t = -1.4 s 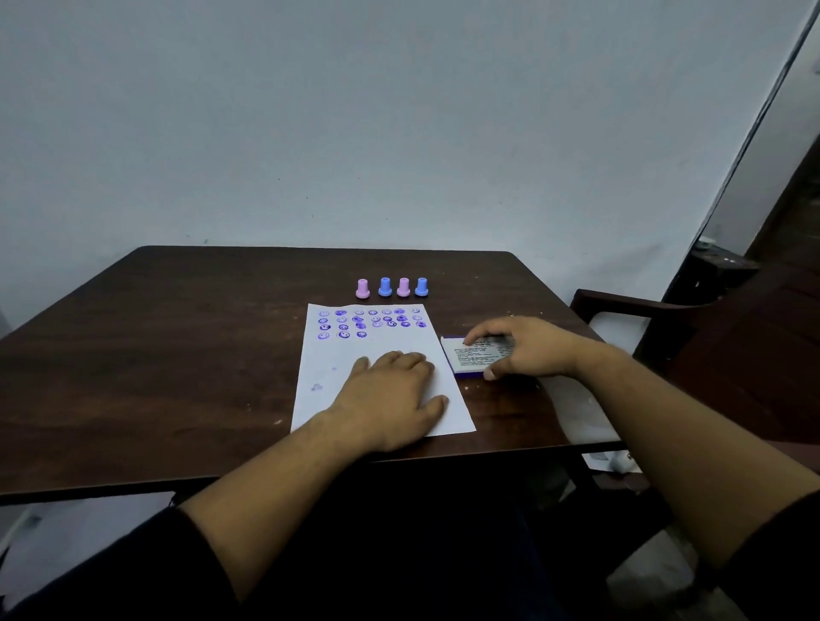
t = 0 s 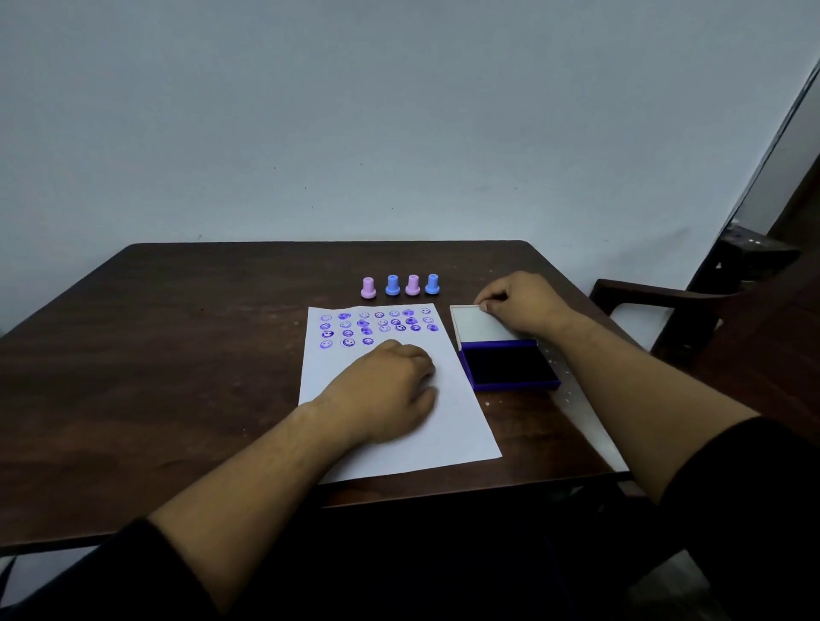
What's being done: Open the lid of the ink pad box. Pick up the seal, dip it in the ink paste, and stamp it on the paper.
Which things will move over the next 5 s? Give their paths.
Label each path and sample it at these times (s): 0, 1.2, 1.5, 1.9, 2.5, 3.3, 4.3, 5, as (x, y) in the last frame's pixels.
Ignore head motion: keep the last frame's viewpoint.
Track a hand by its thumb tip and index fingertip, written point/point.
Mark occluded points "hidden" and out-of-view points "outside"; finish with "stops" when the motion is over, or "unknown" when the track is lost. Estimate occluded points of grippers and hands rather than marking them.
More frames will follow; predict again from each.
ink pad box with hinged lid: (500, 348) (476, 345) stops
blue seal stamp: (432, 284) (432, 284) (431, 283) (436, 282) (486, 328) (484, 358) (482, 356) (380, 332)
left hand: (429, 390)/(422, 380) (324, 342)/(318, 300) (321, 364)/(320, 307) (318, 364)/(321, 311) (316, 363)/(319, 316) (313, 370)/(316, 316) stops
right hand: (485, 302)/(476, 303) (444, 285)/(438, 275) (429, 289)/(423, 277) (435, 284)/(435, 268) (483, 331)/(489, 324) (486, 357)/(488, 356) (483, 352)/(488, 354) (384, 328)/(388, 327)

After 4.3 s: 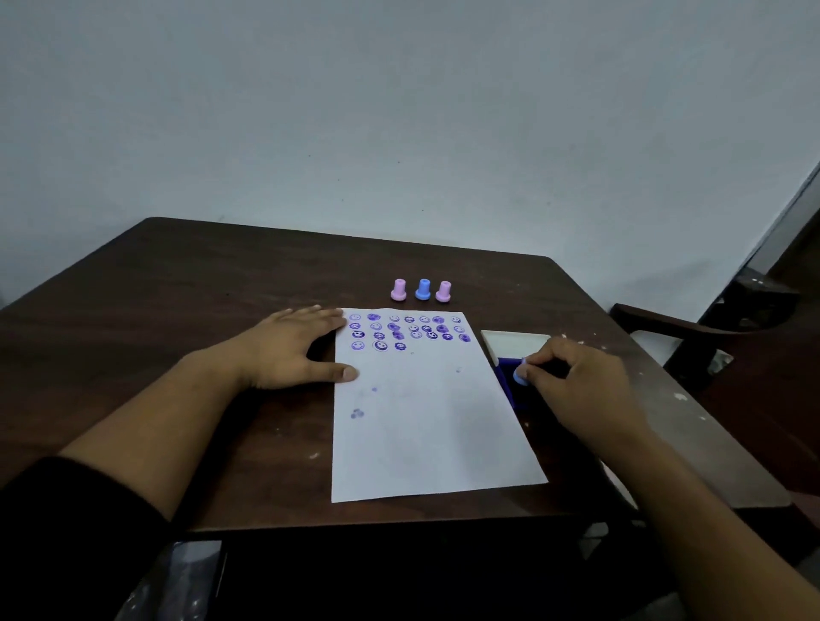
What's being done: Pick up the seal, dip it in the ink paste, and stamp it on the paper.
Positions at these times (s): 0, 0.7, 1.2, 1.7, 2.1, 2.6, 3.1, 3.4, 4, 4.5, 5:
blue seal stamp: (523, 374) (415, 338) (412, 341) (412, 341) (412, 339) (447, 313) (530, 330) (493, 300) (462, 293) stops
left hand: (351, 372)/(346, 314) (351, 372)/(342, 314) (350, 371)/(341, 314) (358, 369)/(349, 316) (364, 333)/(352, 323) (340, 336)/(344, 316) stops
right hand: (522, 369)/(529, 372) (419, 334)/(424, 333) (413, 337)/(418, 338) (414, 336)/(419, 340) (414, 338)/(419, 339) (446, 317)/(451, 303) (526, 327)/(533, 315) (493, 299)/(495, 290) (467, 293)/(469, 279) (442, 295)/(451, 265) (430, 288)/(431, 266)

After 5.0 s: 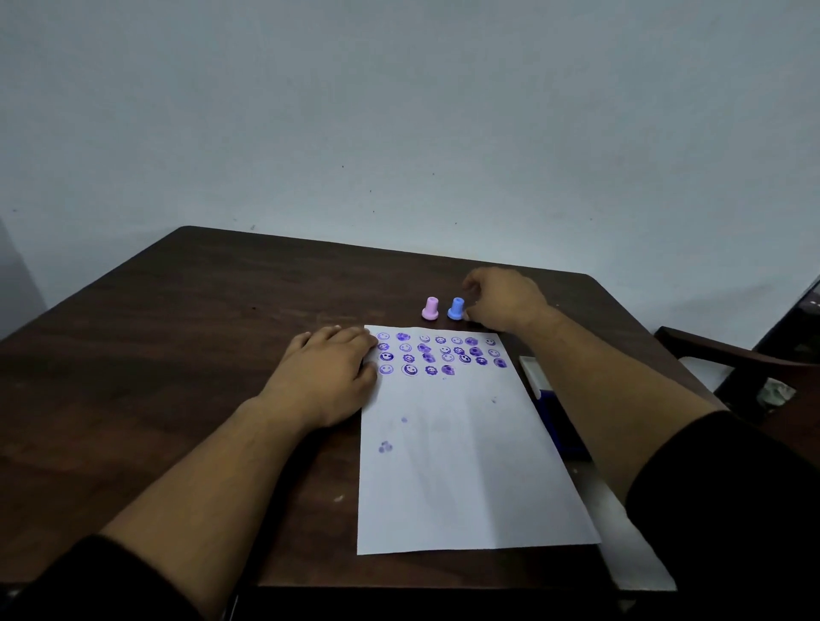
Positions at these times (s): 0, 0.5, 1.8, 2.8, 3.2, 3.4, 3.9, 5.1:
pink seal stamp: (483, 300) (490, 287) (566, 411) (558, 391) (492, 362) (475, 366) (468, 368) (484, 319)
right hand: (466, 308)/(466, 285) (491, 289)/(494, 274) (559, 402)/(571, 411) (549, 388)/(565, 390) (488, 365)/(499, 359) (472, 364)/(484, 363) (465, 366)/(474, 366) (487, 321)/(495, 317)

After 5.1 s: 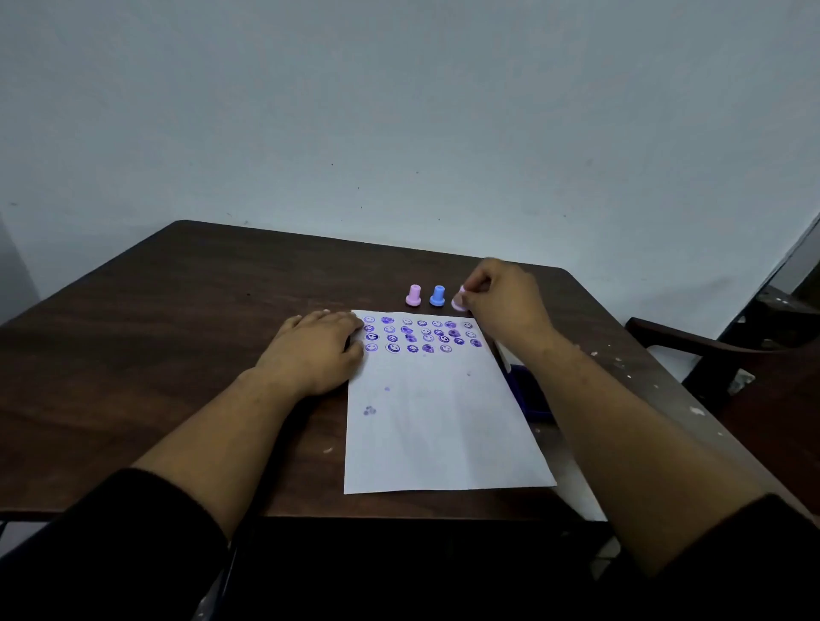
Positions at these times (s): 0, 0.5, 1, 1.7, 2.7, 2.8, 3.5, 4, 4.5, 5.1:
pink seal stamp: (460, 300) (466, 282) (454, 299) hidden (455, 300) stops
blue seal stamp: (437, 296) (437, 296) (437, 296) (436, 297) (538, 366) (544, 375) (539, 386) (541, 385) (502, 326) (465, 341)
right hand: (463, 303)/(470, 298) (464, 286)/(464, 259) (452, 303)/(451, 277) (437, 297)/(434, 289) (538, 365)/(548, 364) (541, 375)/(553, 374) (535, 380)/(543, 380) (536, 383)/(545, 382) (502, 324)/(510, 324) (460, 336)/(468, 329)

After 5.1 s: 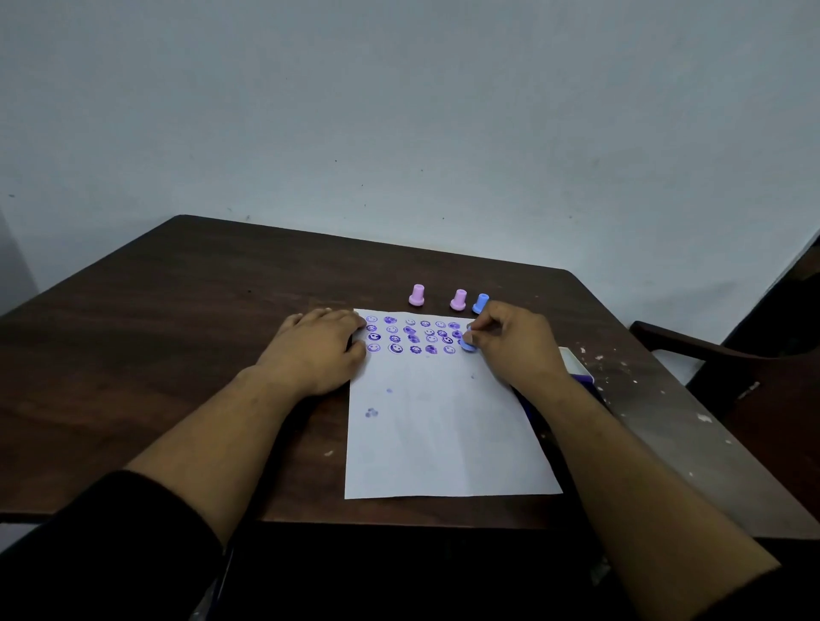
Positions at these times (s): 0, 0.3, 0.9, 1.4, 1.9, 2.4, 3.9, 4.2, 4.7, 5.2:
blue seal stamp: (469, 342) (467, 348) (467, 347) (467, 347) (470, 287) (436, 291) (439, 298) stops
pink seal stamp: (416, 296) (416, 296) (416, 296) (416, 296) (416, 296) (416, 296) (495, 315) (542, 367) (547, 384) (547, 384)
right hand: (464, 337)/(472, 330) (462, 342)/(475, 346) (462, 342)/(474, 345) (463, 341)/(474, 341) (473, 287)/(478, 285) (433, 295)/(436, 273) (497, 315)/(504, 311) (542, 368)/(549, 367) (543, 383)/(548, 384) (545, 383)/(546, 383)

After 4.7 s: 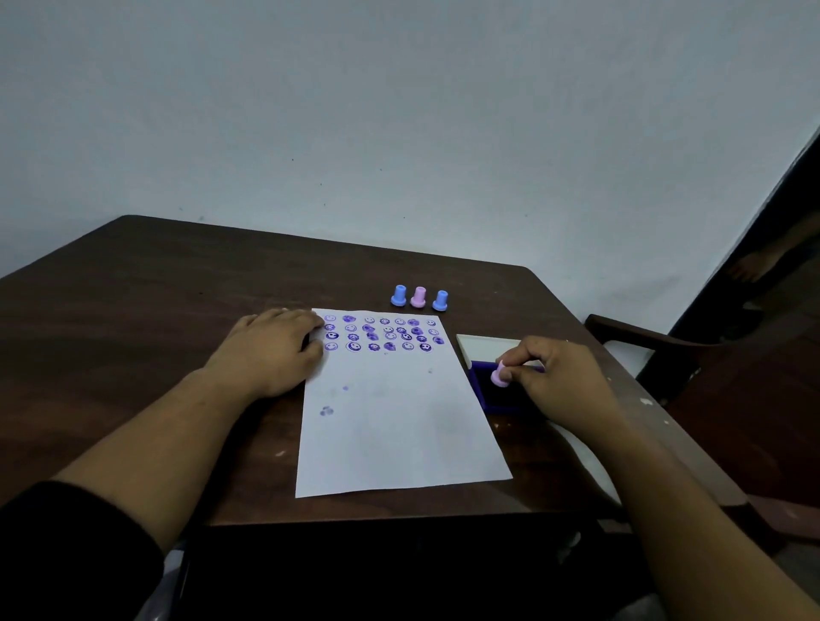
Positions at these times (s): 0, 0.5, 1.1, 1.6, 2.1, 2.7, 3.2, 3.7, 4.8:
pink seal stamp: (501, 375) (501, 376) (495, 340) (448, 321) (441, 343) (441, 345) (442, 345) (431, 287) (376, 287)
right hand: (498, 375)/(502, 376) (499, 375)/(500, 375) (497, 341)/(500, 343) (454, 323)/(456, 320) (441, 343)/(448, 341) (441, 341)/(447, 343) (443, 340)/(447, 344) (436, 287)/(429, 281) (382, 281)/(373, 280)

